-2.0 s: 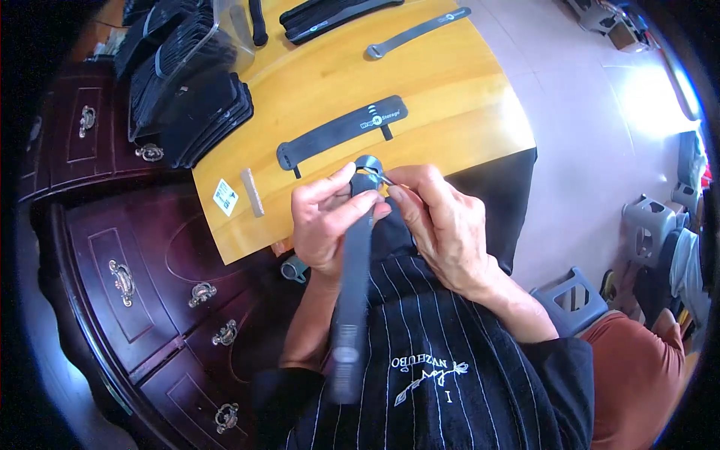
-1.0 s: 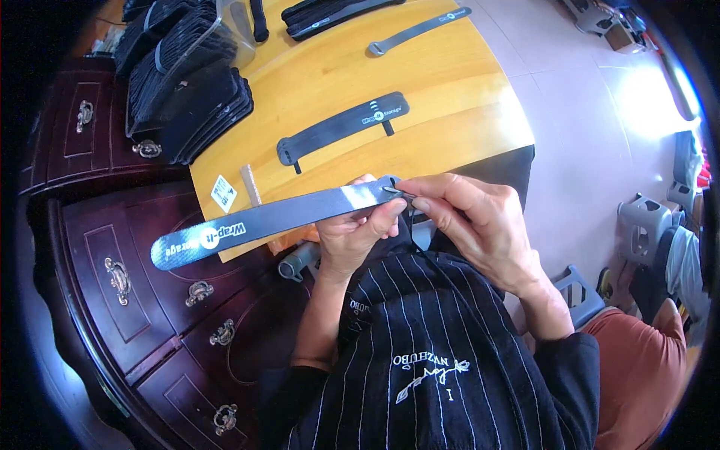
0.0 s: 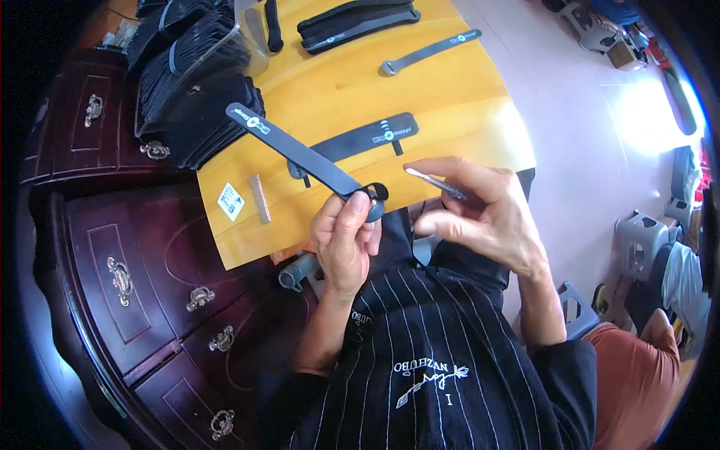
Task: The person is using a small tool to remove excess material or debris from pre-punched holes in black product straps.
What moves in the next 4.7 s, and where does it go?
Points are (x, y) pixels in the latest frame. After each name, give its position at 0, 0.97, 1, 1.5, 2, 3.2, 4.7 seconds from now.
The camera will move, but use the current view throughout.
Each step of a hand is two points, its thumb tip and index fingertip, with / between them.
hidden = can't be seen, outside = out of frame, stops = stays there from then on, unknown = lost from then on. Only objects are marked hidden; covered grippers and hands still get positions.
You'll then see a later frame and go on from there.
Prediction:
small screwdriver with clear handle: (447, 188) (519, 77) (509, 82) (429, 83) (420, 119) (401, 208) (403, 182)
black strap with white logo: (306, 157) (328, 155) (324, 153) (306, 143) (287, 172) (309, 227) (361, 265)
black strap with white logo: hidden (545, 79) (541, 77) (479, 66) (463, 73) stops
left hand: (358, 193)/(371, 217) (367, 232)/(370, 242) (366, 230)/(368, 239) (317, 195)/(332, 177) (334, 177)/(338, 151) (371, 203)/(345, 183) (384, 210)/(385, 197)
right hand: (418, 223)/(417, 177) (525, 83)/(534, 87) (508, 83)/(517, 86) (425, 87)/(438, 86) (429, 134)/(436, 134) (415, 224)/(408, 207) (406, 191)/(399, 163)

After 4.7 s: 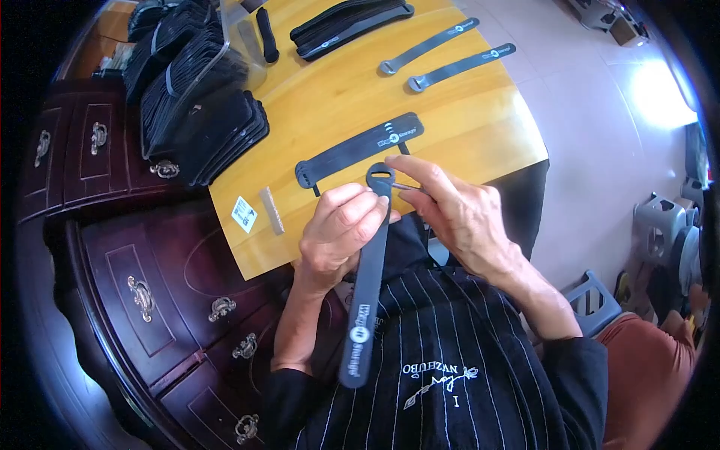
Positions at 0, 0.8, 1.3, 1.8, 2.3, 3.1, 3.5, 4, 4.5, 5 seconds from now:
small screwdriver with clear handle: (407, 188) (408, 192) (425, 208) (454, 204) (656, 144) (474, 152) (471, 159) (384, 225) stops
black strap with white logo: (370, 273) (304, 195) (306, 216) (345, 154) (418, 219) (321, 152) (288, 168) (283, 215) (303, 262) (294, 252)
black strap with white logo: hidden hidden hidden hidden (628, 122) (516, 115) (508, 125) stops
left hand: (390, 216)/(389, 205) (399, 205)/(396, 193) (414, 215)/(413, 204) (405, 209)/(416, 209) (429, 324)/(427, 324) (379, 212)/(376, 172) (310, 197)/(347, 165) (337, 210)/(338, 179) (357, 228)/(344, 208) (352, 219)/(350, 200)
right hand: (411, 196)/(402, 169) (436, 204)/(433, 193) (441, 207)/(432, 205) (424, 222)/(422, 193) (640, 129)/(638, 134) (467, 155)/(486, 154) (469, 172)/(480, 162) (397, 237)/(391, 219) (397, 234)/(387, 219) (406, 235)/(388, 216)

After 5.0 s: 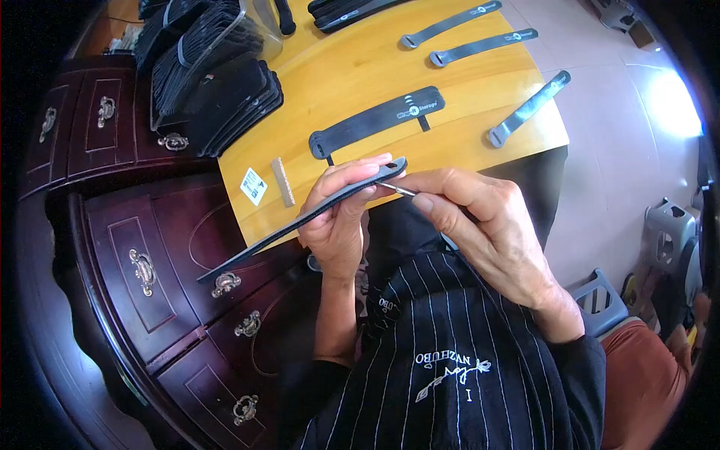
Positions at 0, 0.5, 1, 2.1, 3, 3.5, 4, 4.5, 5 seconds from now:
small screwdriver with clear handle: (407, 192) (411, 186) (408, 192) (394, 183) (380, 176) (387, 184) (395, 192) (404, 202) (419, 188)
black strap with white logo: (306, 218) (310, 217) (326, 255) (383, 254) (321, 248) (318, 255) (318, 269) (364, 286) (393, 272)
left hand: (370, 185)/(369, 166) (379, 183)/(372, 163) (378, 197)/(373, 182) (377, 205)/(386, 190) (372, 204)/(375, 187) (379, 199)/(384, 189) (402, 205)/(367, 173) (396, 213)/(388, 202) (406, 203)/(406, 190)
right hand: (429, 203)/(410, 183) (430, 197)/(413, 182) (429, 201)/(415, 188) (405, 192)/(399, 182) (406, 182)/(394, 160) (423, 186)/(387, 167) (428, 212)/(412, 179) (421, 213)/(414, 191) (426, 198)/(421, 177)

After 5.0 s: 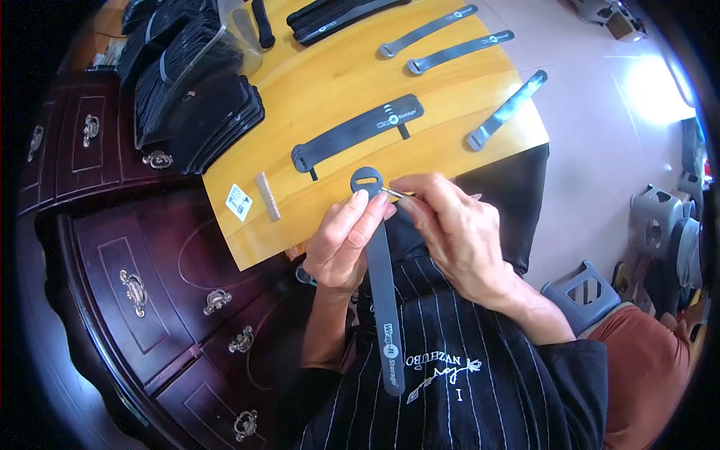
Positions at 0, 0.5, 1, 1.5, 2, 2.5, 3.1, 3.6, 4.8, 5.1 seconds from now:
small screwdriver with clear handle: (401, 196) (390, 187) (384, 196) (376, 169) (362, 179) (373, 90) (385, 5) (349, 76) (407, 195) (417, 205)
black strap with white logo: (380, 279) (269, 191) (255, 200) (294, 155) (278, 156) (269, 210) (266, 180) (296, 186) (288, 230) (304, 259)
black strap with white logo: hidden hidden hidden (356, 188) (571, 43) hidden (300, 75) (308, 69) stops
left hand: (390, 210)/(388, 199) (356, 197)/(339, 193) (379, 198)/(375, 198) (349, 223)/(366, 226) (341, 233)/(358, 243) (314, 281)/(318, 295) (262, 241)/(264, 220) (290, 241)/(292, 234) (345, 223)/(346, 204) (358, 224)/(355, 203)
right hand: (408, 205)/(402, 184) (407, 205)/(401, 185) (402, 211)/(398, 194) (391, 180)/(378, 152) (328, 215)/(333, 194) unknown

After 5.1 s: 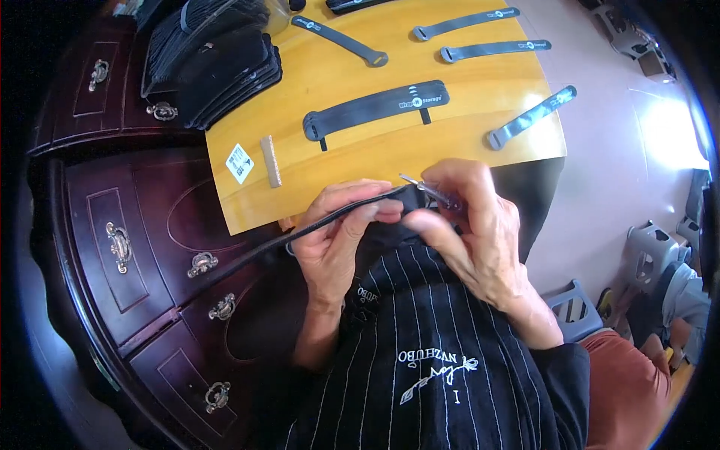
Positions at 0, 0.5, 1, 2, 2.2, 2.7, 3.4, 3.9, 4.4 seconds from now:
small screwdriver with clear handle: (434, 193) (406, 209) (401, 208) (386, 193) (385, 184) (378, 172) (380, 179) (377, 181) (373, 184)
black strap with white logo: (304, 232) (305, 238) (303, 240) (378, 269) (384, 261) (378, 260) (348, 279) (265, 185) (256, 185)
left hand: (368, 203)/(368, 181) (375, 202)/(369, 186) (370, 200)/(363, 187) (365, 203)/(370, 196) (363, 198)/(373, 190) (354, 197)/(368, 184) (367, 209)/(374, 200) (379, 195)/(373, 201) (368, 189)/(371, 193)
right hand: (416, 212)/(427, 192) (418, 223)/(411, 199) (418, 222)/(407, 196) (402, 210)/(405, 192) (392, 203)/(393, 183) (402, 187)/(396, 174) (400, 184)/(394, 168) (411, 212)/(400, 179) (398, 198)/(401, 186)

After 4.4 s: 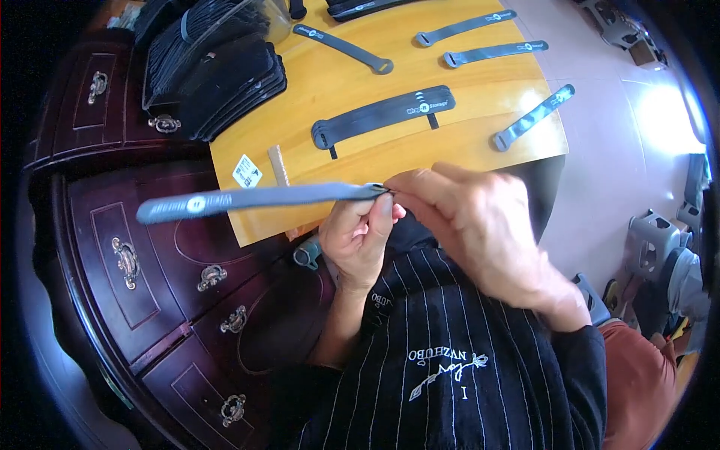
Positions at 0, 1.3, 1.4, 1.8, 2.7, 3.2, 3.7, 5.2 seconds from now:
small screwdriver with clear handle: (390, 191) (335, 89) (324, 74) (306, 61) (323, 65) stops
black strap with white logo: (270, 197) (244, 241) (248, 241) (252, 226) (429, 271) (373, 221) (445, 222) (392, 141)
left hand: (382, 196)/(385, 199) (311, 243)/(318, 264) (316, 245)/(322, 265) (319, 231)/(325, 249) (404, 333)/(395, 334) (374, 300)/(365, 293) (384, 267)/(391, 254) (323, 163)/(324, 153)
right hand: (414, 204)/(416, 192) (341, 95)/(344, 85) (326, 79)/(330, 71) (304, 75)/(312, 61) unknown

